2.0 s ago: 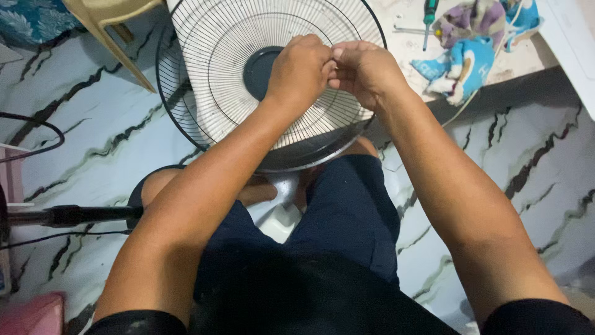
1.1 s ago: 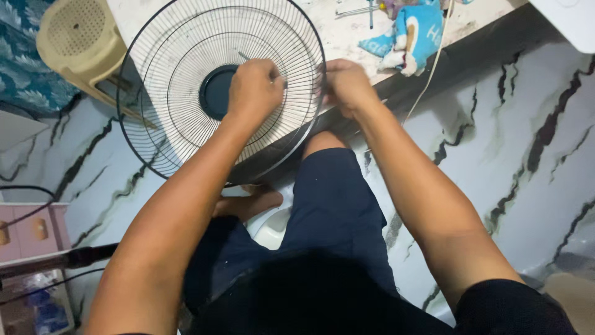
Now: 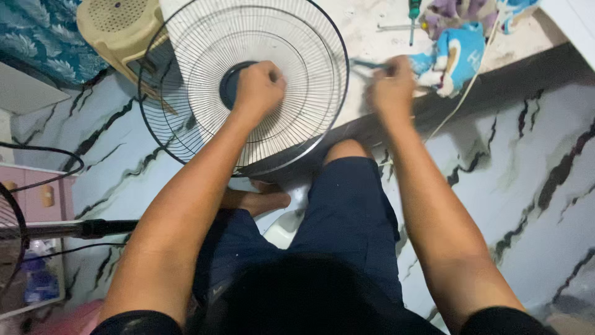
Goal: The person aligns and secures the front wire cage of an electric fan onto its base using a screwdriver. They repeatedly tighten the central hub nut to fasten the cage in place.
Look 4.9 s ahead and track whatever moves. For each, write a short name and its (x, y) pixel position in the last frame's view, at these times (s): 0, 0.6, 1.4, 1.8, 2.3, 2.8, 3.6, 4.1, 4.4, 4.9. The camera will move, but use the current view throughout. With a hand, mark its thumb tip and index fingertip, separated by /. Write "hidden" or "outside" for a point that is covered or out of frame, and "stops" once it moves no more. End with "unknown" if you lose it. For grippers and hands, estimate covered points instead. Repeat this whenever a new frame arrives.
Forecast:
dark green-handled screwdriver: (374, 65) (316, 51) (264, 79) (271, 81) (276, 80) (280, 78) (276, 81) (272, 84) (274, 80) (272, 76)
left hand: (281, 80)/(277, 78) (216, 85)/(214, 85) (218, 94)/(219, 97) (215, 94)/(217, 96) (210, 85)/(210, 86) (213, 89)/(213, 86) (209, 88)/(207, 86) (210, 88)/(208, 86) (210, 79)/(209, 77) (211, 78)/(208, 78)
right hand: (380, 74)/(387, 66) (329, 30)/(337, 27) (257, 91)/(258, 70) (258, 90)/(260, 71) (257, 77)/(259, 73) (260, 74)/(262, 71) (258, 78)/(262, 71) (257, 82)/(261, 70) (259, 77)/(267, 69) (262, 78)/(270, 69)

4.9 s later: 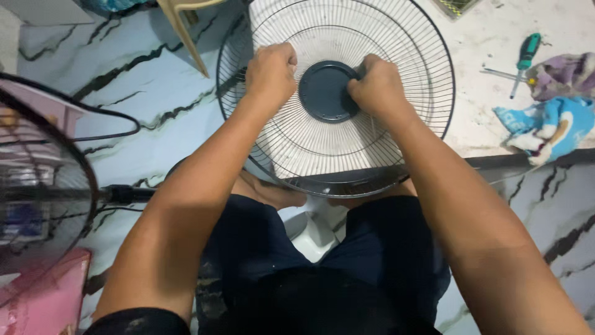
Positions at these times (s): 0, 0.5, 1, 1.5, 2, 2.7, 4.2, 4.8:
dark green-handled screwdriver: (364, 84) (360, 80) (364, 88) (365, 89) (366, 88) (345, 81) (353, 55) (349, 55)
left hand: (293, 66)/(291, 65) (293, 70)/(292, 68) (299, 76)/(301, 77) (301, 80)/(303, 77) (300, 79)/(303, 75) (299, 75)/(303, 71) (303, 69)/(302, 57) (302, 72)/(303, 59)
right hand: (352, 83)/(363, 75) (350, 84)/(361, 76) (353, 82)/(360, 76) (353, 83)/(361, 76) (352, 81)/(360, 73) (360, 62)/(363, 48) (375, 42)/(379, 36) (364, 37)/(374, 33)

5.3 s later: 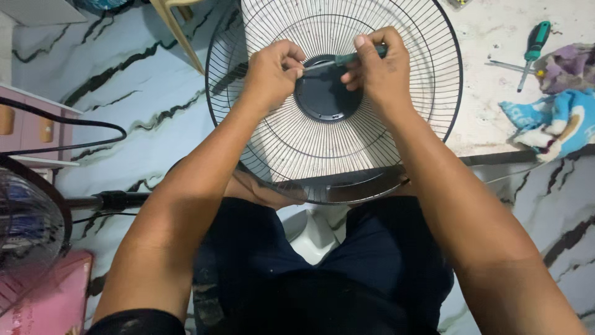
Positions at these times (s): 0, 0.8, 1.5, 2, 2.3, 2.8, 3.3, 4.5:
dark green-handled screwdriver: (346, 60) (356, 56) (371, 51) (379, 53) (384, 66) (384, 71) (385, 71) (354, 79)
small silver screw: (303, 69) (309, 76) (309, 76) (315, 78) (318, 80) (324, 81) hidden hidden
left hand: (298, 69)/(300, 58) (301, 64)/(304, 51) (332, 88)/(328, 84) (327, 90)/(330, 86) (326, 84)/(328, 83) (320, 75)/(323, 74) (319, 60)/(315, 60) (296, 74)/(300, 68)
right hand: (358, 40)/(365, 44) (374, 52)/(377, 43) (391, 49)/(393, 44) (402, 51)/(403, 49) (406, 64)/(407, 60) (406, 71)/(407, 68) (408, 67)/(409, 66) (374, 64)/(373, 70)

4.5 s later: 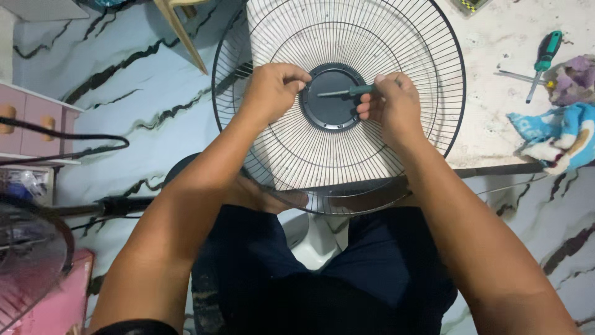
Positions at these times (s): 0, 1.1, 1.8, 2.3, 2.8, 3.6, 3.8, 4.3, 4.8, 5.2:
dark green-handled screwdriver: (360, 91) (358, 94) (360, 93) (359, 94) (357, 93) (353, 91) (350, 92) (351, 92) (353, 75) (338, 57)
right hand: (382, 77)/(380, 83) (380, 81)/(378, 86) (381, 81)/(378, 86) (379, 81)/(379, 86) (374, 83)/(377, 84) (368, 86)/(372, 82) (366, 88)/(370, 83) (366, 89)/(370, 85) (363, 64)/(368, 58) (348, 35)/(352, 32)

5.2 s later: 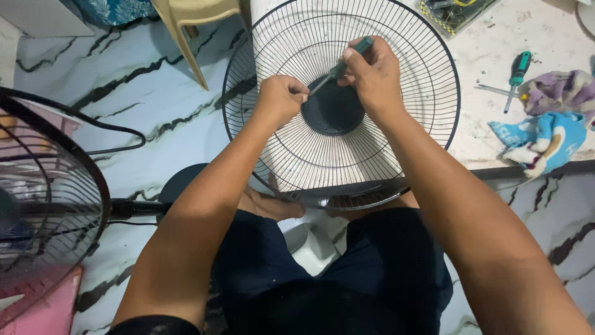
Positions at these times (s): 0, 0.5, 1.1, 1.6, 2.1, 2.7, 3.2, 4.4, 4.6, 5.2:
dark green-handled screwdriver: (338, 70) (330, 70) (327, 71) (326, 71) (321, 70) stops
right hand: (348, 51)/(351, 48) (333, 53)/(338, 47) (327, 55)/(335, 50) (325, 59)/(333, 52) (316, 64)/(328, 58) (322, 65)/(326, 54) (320, 63)/(332, 59) (321, 66)/(326, 54) (320, 66)/(325, 54) (311, 67)/(326, 58)

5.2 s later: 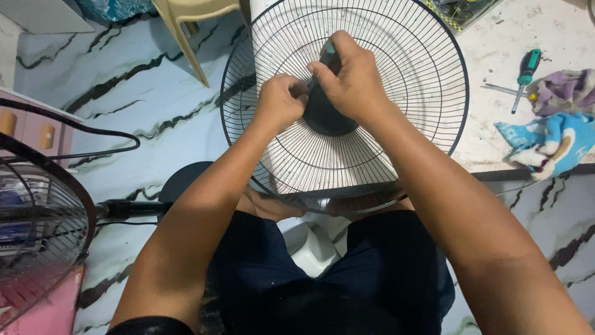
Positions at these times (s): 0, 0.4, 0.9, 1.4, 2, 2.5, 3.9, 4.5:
dark green-handled screwdriver: (321, 67) (318, 67) (313, 74) (312, 74) (315, 73) (319, 68) (360, 79) (336, 73)
right hand: (312, 65)/(327, 56) (306, 71)/(303, 36) (310, 65)/(302, 44) (311, 67)/(301, 38) (316, 66)/(306, 38) (309, 68)/(308, 46) (375, 57)/(379, 49) (336, 64)/(352, 23)

